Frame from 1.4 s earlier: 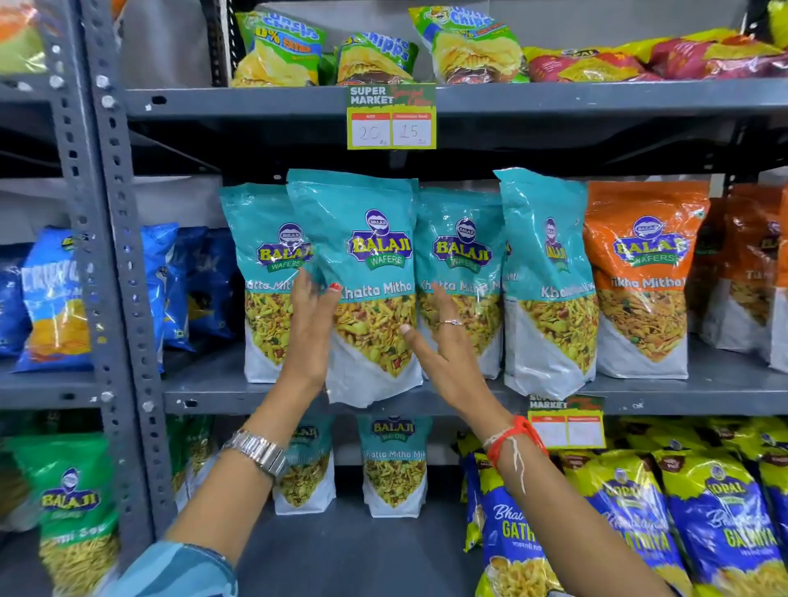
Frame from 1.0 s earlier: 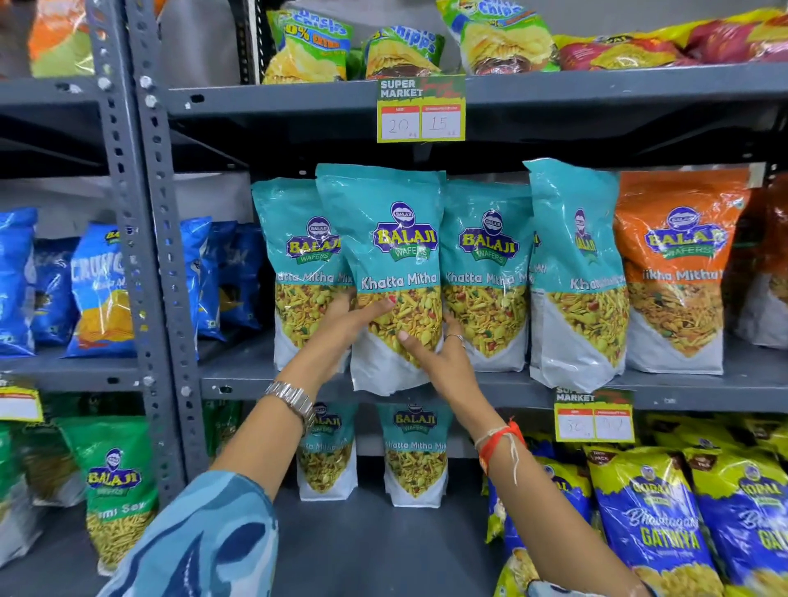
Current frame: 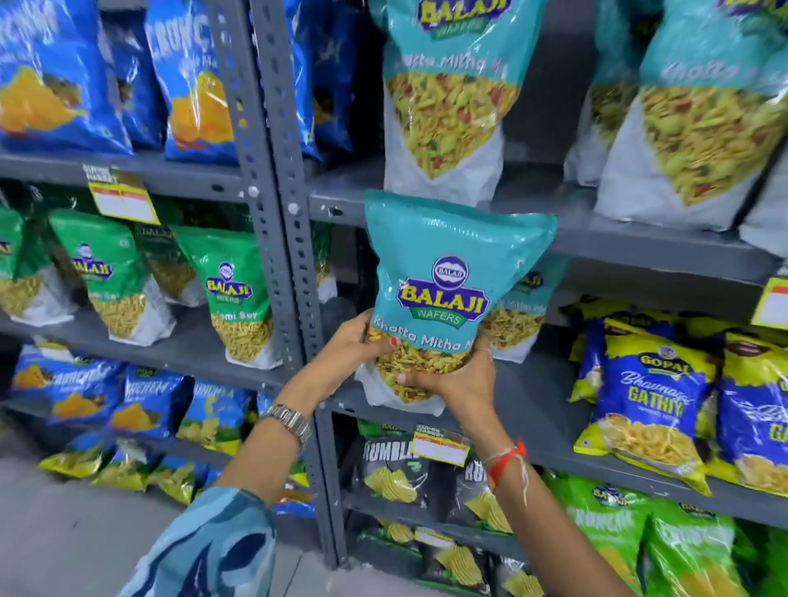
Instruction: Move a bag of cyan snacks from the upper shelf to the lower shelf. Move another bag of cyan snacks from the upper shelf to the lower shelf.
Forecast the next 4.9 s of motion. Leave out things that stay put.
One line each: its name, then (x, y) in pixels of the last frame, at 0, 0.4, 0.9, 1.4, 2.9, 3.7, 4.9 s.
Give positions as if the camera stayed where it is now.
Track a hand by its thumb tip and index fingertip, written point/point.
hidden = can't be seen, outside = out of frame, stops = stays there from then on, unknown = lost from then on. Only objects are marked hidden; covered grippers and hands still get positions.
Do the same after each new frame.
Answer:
cyan Balaji snack bag: (440, 304) (406, 332) (405, 319) (392, 315) stops
cyan Balaji snack bag: (773, 203) (773, 203) (773, 203) (773, 203) outside (591, 328) (536, 345)
left hand: (400, 342)/(404, 314) (385, 355)/(385, 333) (383, 345)/(375, 315) (443, 272)/(445, 256) outside (550, 387)/(525, 332) (481, 329)/(478, 316)
right hand: (394, 374)/(450, 334) (384, 374)/(426, 354) (390, 366)/(428, 340) (524, 316)/(573, 285) outside (541, 403)/(619, 372) (538, 357)/(577, 335)

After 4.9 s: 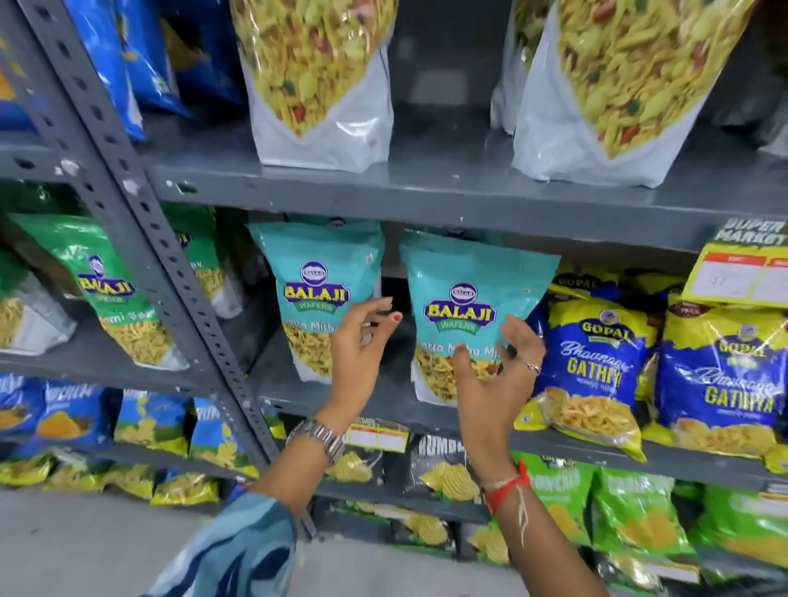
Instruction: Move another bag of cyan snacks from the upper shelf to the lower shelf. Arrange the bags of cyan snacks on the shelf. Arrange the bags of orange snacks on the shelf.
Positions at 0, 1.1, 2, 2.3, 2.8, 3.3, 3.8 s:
cyan Balaji snack bag: (318, 62) outside outside outside outside hidden hidden
cyan Balaji snack bag: (624, 68) (624, 68) outside outside outside stops
left hand: (395, 315)/(394, 299) (268, 55)/(249, 49) outside outside/(580, 16) outside outside outside
right hand: (459, 344)/(500, 317) (333, 105)/(374, 55) (625, 121)/(714, 41) (627, 115)/(704, 45) outside outside outside

